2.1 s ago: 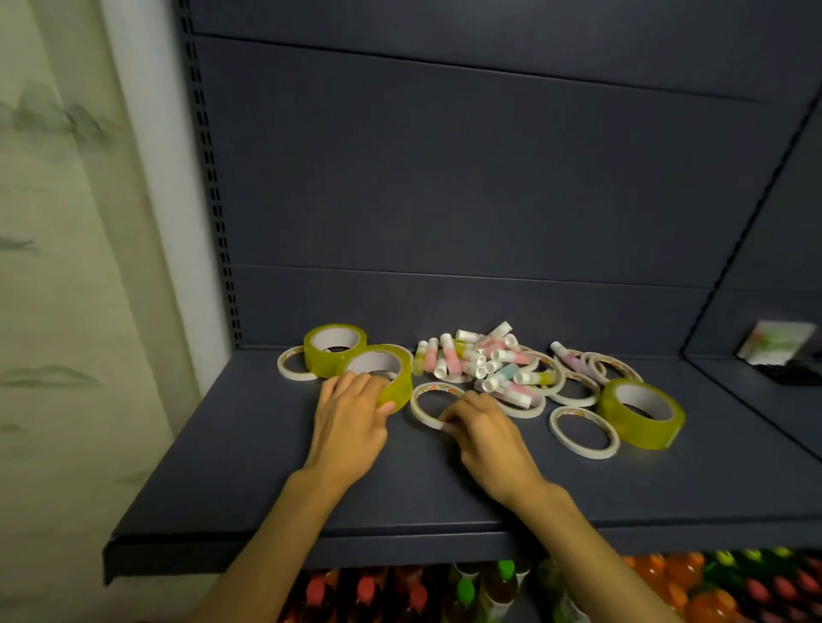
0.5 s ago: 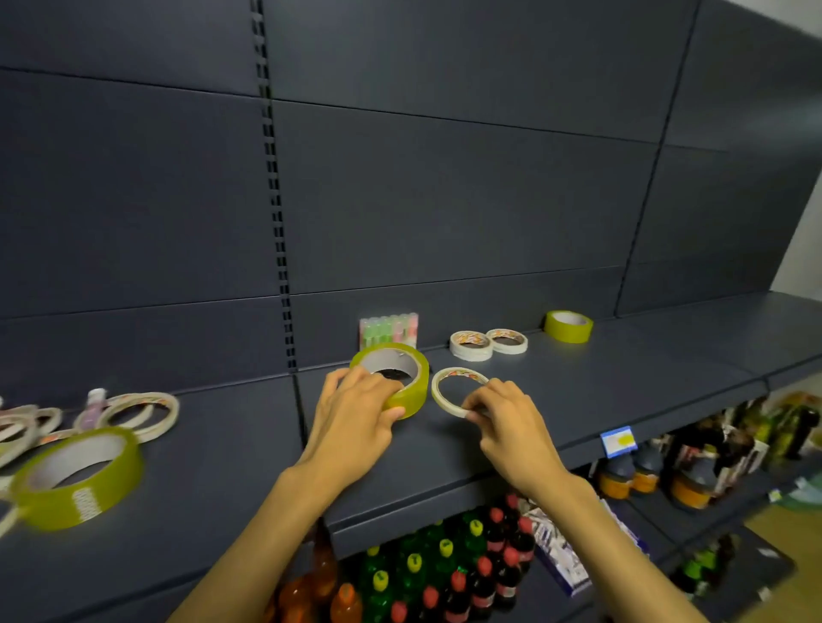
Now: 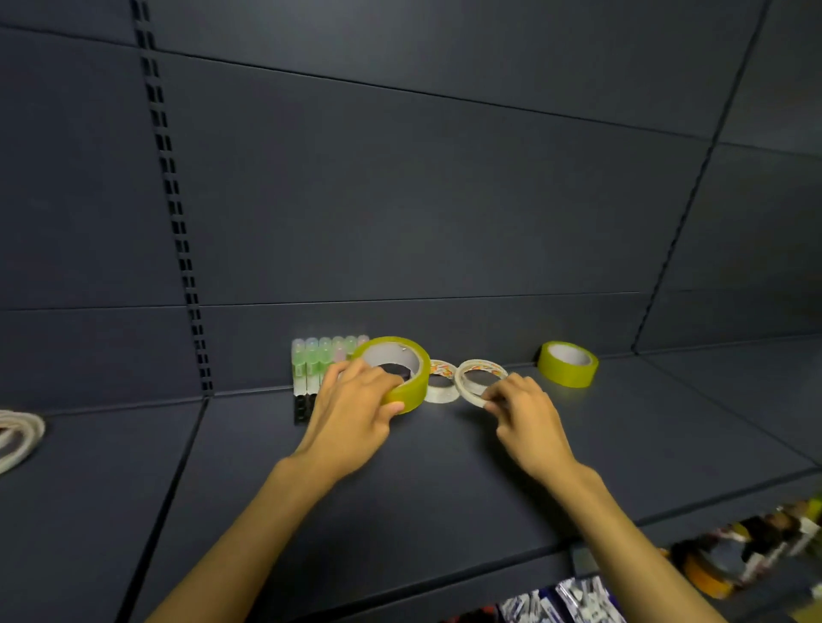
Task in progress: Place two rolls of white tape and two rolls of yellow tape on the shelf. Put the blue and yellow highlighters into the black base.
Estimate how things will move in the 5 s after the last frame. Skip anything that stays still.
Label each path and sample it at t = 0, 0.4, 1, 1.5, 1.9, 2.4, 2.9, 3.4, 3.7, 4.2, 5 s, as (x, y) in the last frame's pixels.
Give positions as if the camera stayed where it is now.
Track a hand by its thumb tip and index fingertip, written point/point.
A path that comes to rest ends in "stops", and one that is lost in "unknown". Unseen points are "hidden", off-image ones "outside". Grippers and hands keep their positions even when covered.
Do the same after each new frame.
yellow tape roll: (392, 372) (410, 351) (424, 345) (507, 339) (594, 324) (595, 359) (615, 356) stops
thin white tape roll: (482, 382) (491, 365) (481, 370) stops
left hand: (398, 407)/(401, 387) (435, 375)/(434, 359) (456, 365)/(454, 348) (547, 354)/(542, 340) (633, 335)/(629, 322) (631, 363)/(620, 357) (621, 351)/(608, 342) (488, 369)/(472, 359) (322, 433)/(307, 404) outside outside
right hand: (491, 406)/(488, 404) (503, 378)/(499, 379) (493, 378)/(483, 374) (576, 359)/(567, 351) (654, 362)/(645, 356) (685, 368)/(676, 364) (641, 365)/(632, 360) (499, 368)/(490, 363) (358, 415)/(350, 406) outside outside

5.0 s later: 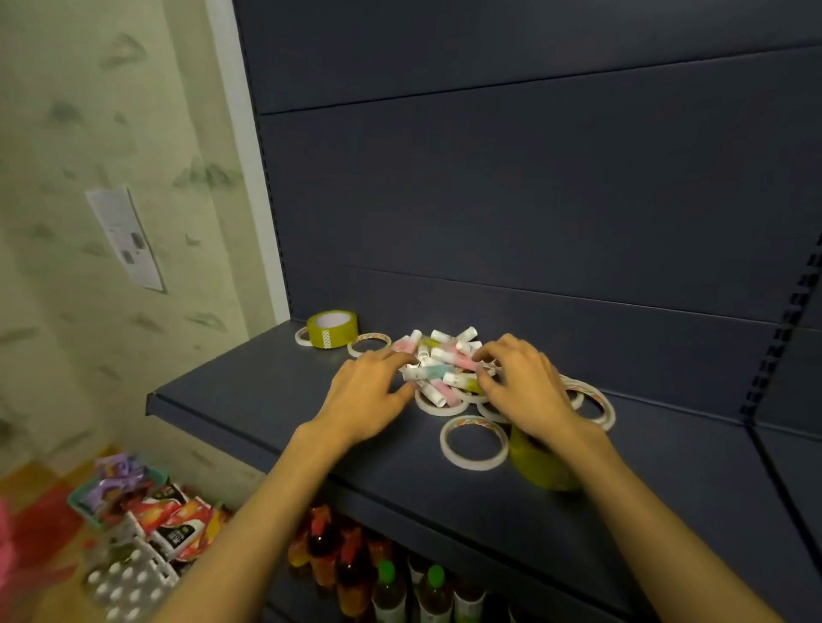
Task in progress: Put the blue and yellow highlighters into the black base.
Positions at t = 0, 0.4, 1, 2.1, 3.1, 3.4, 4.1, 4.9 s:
blue highlighter: (426, 372) (426, 372) (423, 355) (471, 346) outside outside outside outside
yellow highlighter: (464, 382) (464, 382) (462, 380) (546, 367) outside outside outside outside
left hand: (415, 380)/(417, 356) (423, 370)/(424, 351) (414, 356)/(422, 349) (478, 356)/(474, 340) outside outside outside outside
right hand: (478, 366)/(473, 354) (479, 367)/(477, 356) (472, 377)/(473, 374) (565, 357)/(577, 357) outside outside outside outside

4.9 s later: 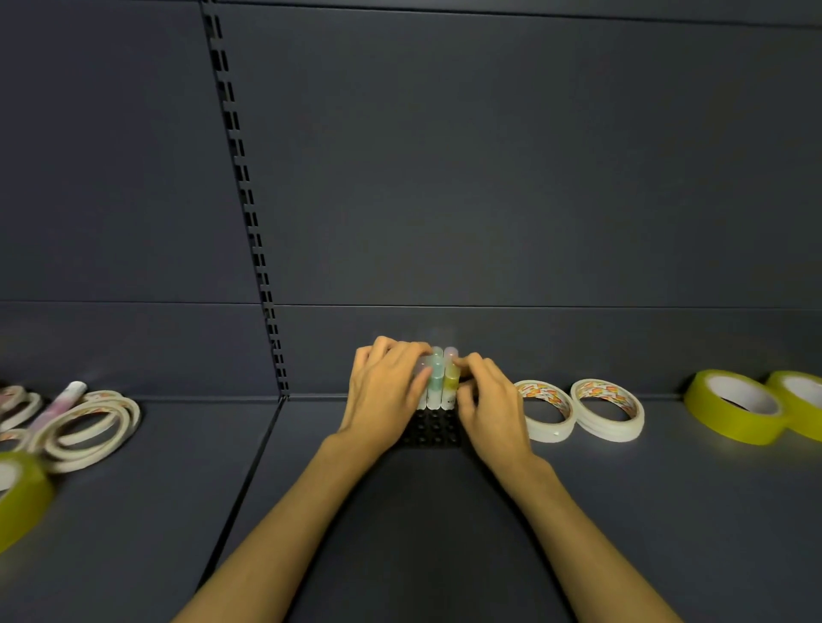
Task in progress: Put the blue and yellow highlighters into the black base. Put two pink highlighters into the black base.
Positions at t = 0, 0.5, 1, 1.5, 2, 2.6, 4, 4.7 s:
blue highlighter: (435, 383) (435, 386) (440, 387) (450, 394) hidden hidden hidden hidden
left hand: (428, 367)/(429, 354) (422, 375)/(434, 356) (426, 384)/(437, 352) (273, 459)/(274, 410) outside outside outside outside
right hand: (468, 385)/(458, 377) (471, 385)/(457, 374) (472, 386)/(455, 359) (320, 435)/(308, 409) outside outside outside outside

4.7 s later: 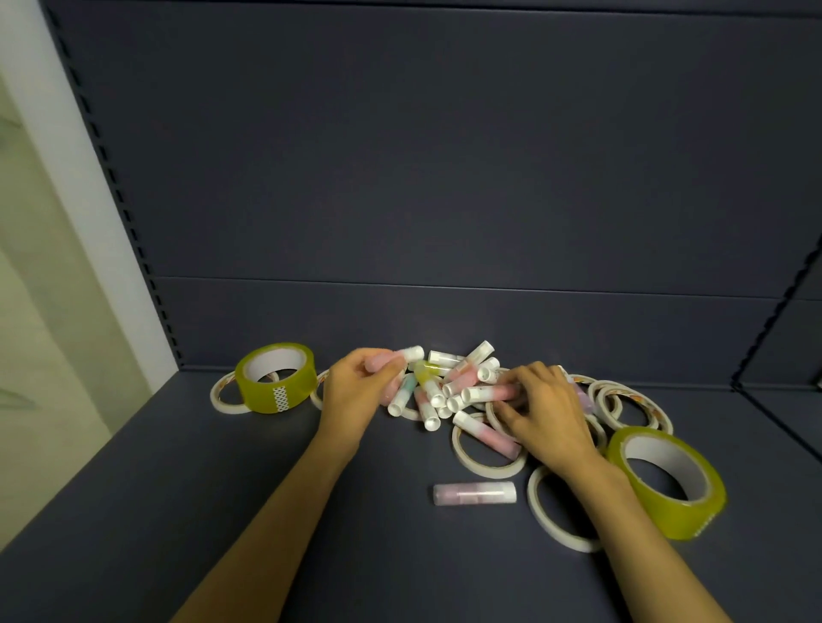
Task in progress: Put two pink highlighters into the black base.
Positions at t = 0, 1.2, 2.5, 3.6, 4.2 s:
pink highlighter: (393, 358) (495, 373) outside outside outside
pink highlighter: (492, 393) (634, 399) outside outside outside
left hand: (399, 356)/(395, 357) (505, 370)/(504, 364) outside outside outside
right hand: (500, 406)/(500, 388) (635, 384)/(638, 381) outside outside outside

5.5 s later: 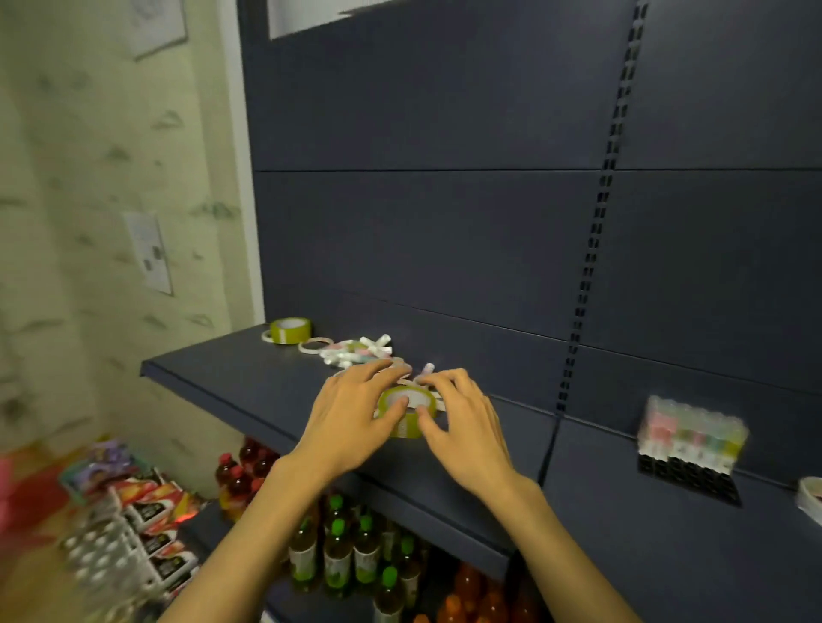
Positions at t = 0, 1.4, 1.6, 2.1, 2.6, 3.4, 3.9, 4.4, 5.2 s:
pale pink highlighter: hidden hidden hidden hidden hidden outside outside outside (197, 329)
left hand: (406, 396)/(409, 363) outside outside outside outside outside outside outside (187, 329)/(192, 327)
right hand: (418, 407)/(416, 379) outside outside outside outside outside outside outside (206, 337)/(211, 323)

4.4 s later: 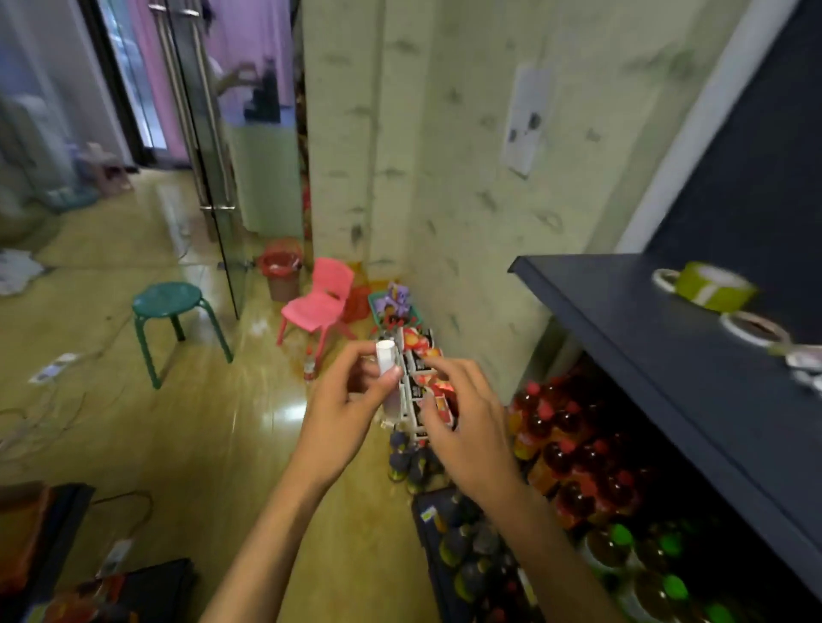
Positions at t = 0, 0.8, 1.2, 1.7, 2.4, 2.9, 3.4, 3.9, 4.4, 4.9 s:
pale pink highlighter: (388, 376) outside outside outside outside hidden hidden hidden hidden hidden
left hand: (401, 372)/(395, 362) (815, 288)/(807, 282) outside outside outside unknown
right hand: (428, 394)/(423, 360) outside outside outside outside unknown

